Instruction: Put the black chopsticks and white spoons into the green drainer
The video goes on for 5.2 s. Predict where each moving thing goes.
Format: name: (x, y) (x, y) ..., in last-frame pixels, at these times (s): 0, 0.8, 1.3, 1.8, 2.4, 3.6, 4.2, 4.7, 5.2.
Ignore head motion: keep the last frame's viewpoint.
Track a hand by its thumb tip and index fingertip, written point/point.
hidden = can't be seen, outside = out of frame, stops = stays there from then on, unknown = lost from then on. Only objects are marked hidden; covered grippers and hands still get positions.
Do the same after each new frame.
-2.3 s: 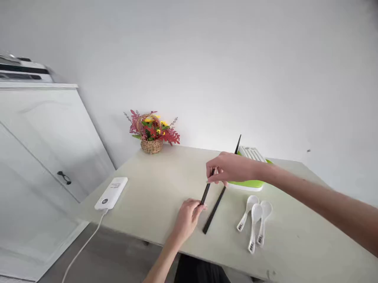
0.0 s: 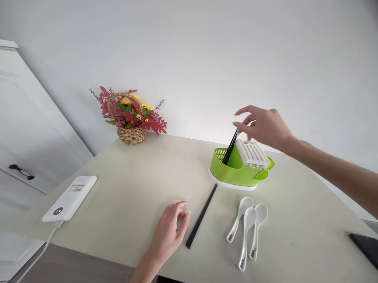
pair of black chopsticks: (202, 215) (199, 220) (207, 209) (196, 210) (204, 214) (282, 132) (227, 149) hidden hidden
left hand: (190, 215)/(191, 206) (193, 217)/(194, 211) (191, 219)/(191, 231) (192, 224)/(200, 224) (196, 229)/(204, 231) (198, 231)/(201, 229) (195, 226)/(199, 228) stops
right hand: (235, 123)/(236, 117) (215, 198)/(215, 203) (214, 201)/(220, 206) (186, 210)/(190, 214) (199, 213)/(203, 219) (333, 99)/(325, 118) (229, 132)/(233, 137) (251, 167)/(246, 167) (272, 213)/(258, 210)

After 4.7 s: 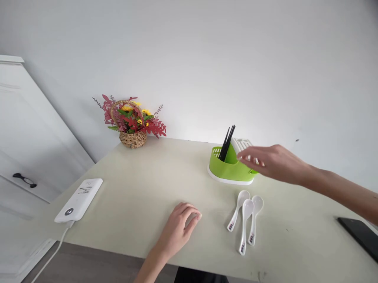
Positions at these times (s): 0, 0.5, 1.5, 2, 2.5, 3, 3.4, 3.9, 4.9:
white spoon: (255, 216) (255, 216) (275, 181) (234, 149) (228, 161) stops
white spoon: (245, 223) (245, 223) (245, 223) (245, 223) (245, 223) (245, 223) (245, 223) (244, 224) (214, 155)
left hand: (198, 216)/(202, 220) (199, 216)/(201, 222) (197, 216)/(198, 222) (194, 216)/(196, 224) (193, 215)/(196, 223) (195, 214)/(197, 222) (197, 212)/(199, 220) (198, 210)/(200, 219) (214, 148)/(208, 150)
right hand: (243, 160)/(239, 162) (265, 202)/(254, 201) (289, 162)/(288, 167) (260, 144)/(249, 145) (240, 159)/(232, 162) (242, 168)/(236, 165) (257, 201)/(256, 198) (248, 203)/(255, 216) (272, 208)/(263, 202)

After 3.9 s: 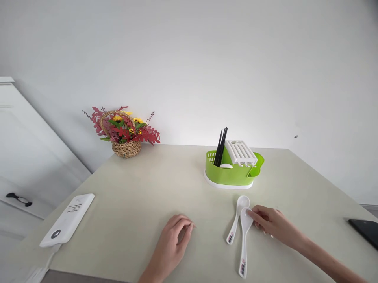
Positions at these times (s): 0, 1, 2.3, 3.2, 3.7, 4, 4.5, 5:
white spoon: (245, 237) (198, 168) (215, 160) stops
white spoon: (237, 218) (237, 218) (237, 218) (237, 218) (241, 222) (230, 222) (197, 131) (205, 150)
left hand: (193, 225)/(196, 234) (199, 159)/(194, 161) (212, 161)/(219, 160) (245, 204)/(235, 190) (242, 212)/(243, 211) (241, 210)/(238, 214) (199, 125)/(196, 125) (206, 152)/(207, 151)
right hand: (248, 212)/(257, 226) (274, 218)/(264, 209) (284, 215)/(276, 209) stops

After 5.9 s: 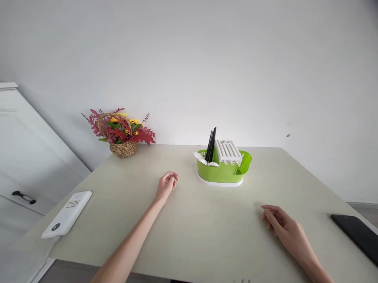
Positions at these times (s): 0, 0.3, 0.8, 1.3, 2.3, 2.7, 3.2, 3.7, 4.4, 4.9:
green utensil drainer: (223, 167) (223, 167) (224, 170) (256, 164) (259, 160) stops
left hand: (174, 181)/(176, 178) (177, 191)/(181, 190) (171, 204)/(177, 204) stops
right hand: (266, 212)/(262, 208) (246, 195)/(250, 179) (233, 187)/(241, 172) (263, 177)/(276, 167) (256, 200)/(257, 190) (254, 202)/(256, 192) (253, 204)/(256, 192) unknown

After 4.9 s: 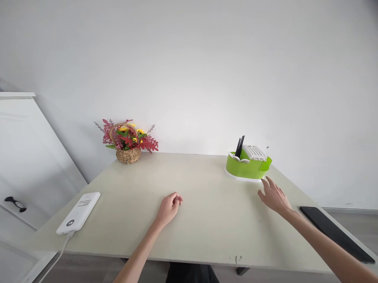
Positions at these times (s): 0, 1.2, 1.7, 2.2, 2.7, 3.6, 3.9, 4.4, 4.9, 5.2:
bunch of black chopsticks: (239, 148) (239, 148) (239, 148) (239, 148) (239, 148) (239, 148) (239, 148) (239, 148) (195, 160) (194, 160)
green utensil drainer: (247, 165) (244, 166) (238, 167) (216, 169) (207, 178) stops
left hand: (178, 199)/(183, 203) (178, 200)/(182, 203) (179, 199)/(183, 202) (178, 199)/(183, 203) (178, 201)/(182, 204) (178, 201)/(183, 204) (178, 201)/(182, 202) (172, 158)/(173, 156) (205, 150)/(198, 151) (203, 149)/(201, 153)
right hand: (260, 188)/(262, 178) (252, 186)/(255, 171) (245, 188)/(248, 171) (228, 193)/(227, 175) (223, 202)/(218, 185) (223, 209)/(219, 186) (223, 209)/(219, 188) (242, 217)/(240, 198) (240, 217)/(234, 203) (240, 216)/(234, 205)

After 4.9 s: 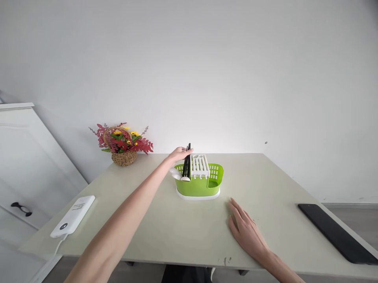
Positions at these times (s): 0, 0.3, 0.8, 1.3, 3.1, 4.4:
bunch of black chopsticks: (187, 161) (187, 161) (172, 148) (156, 149) (120, 208) hidden
left hand: (194, 150)/(188, 152) (193, 149)/(191, 154) (161, 129)/(165, 133) (143, 124)/(145, 125) (138, 177)/(137, 178) (185, 188)/(185, 169)

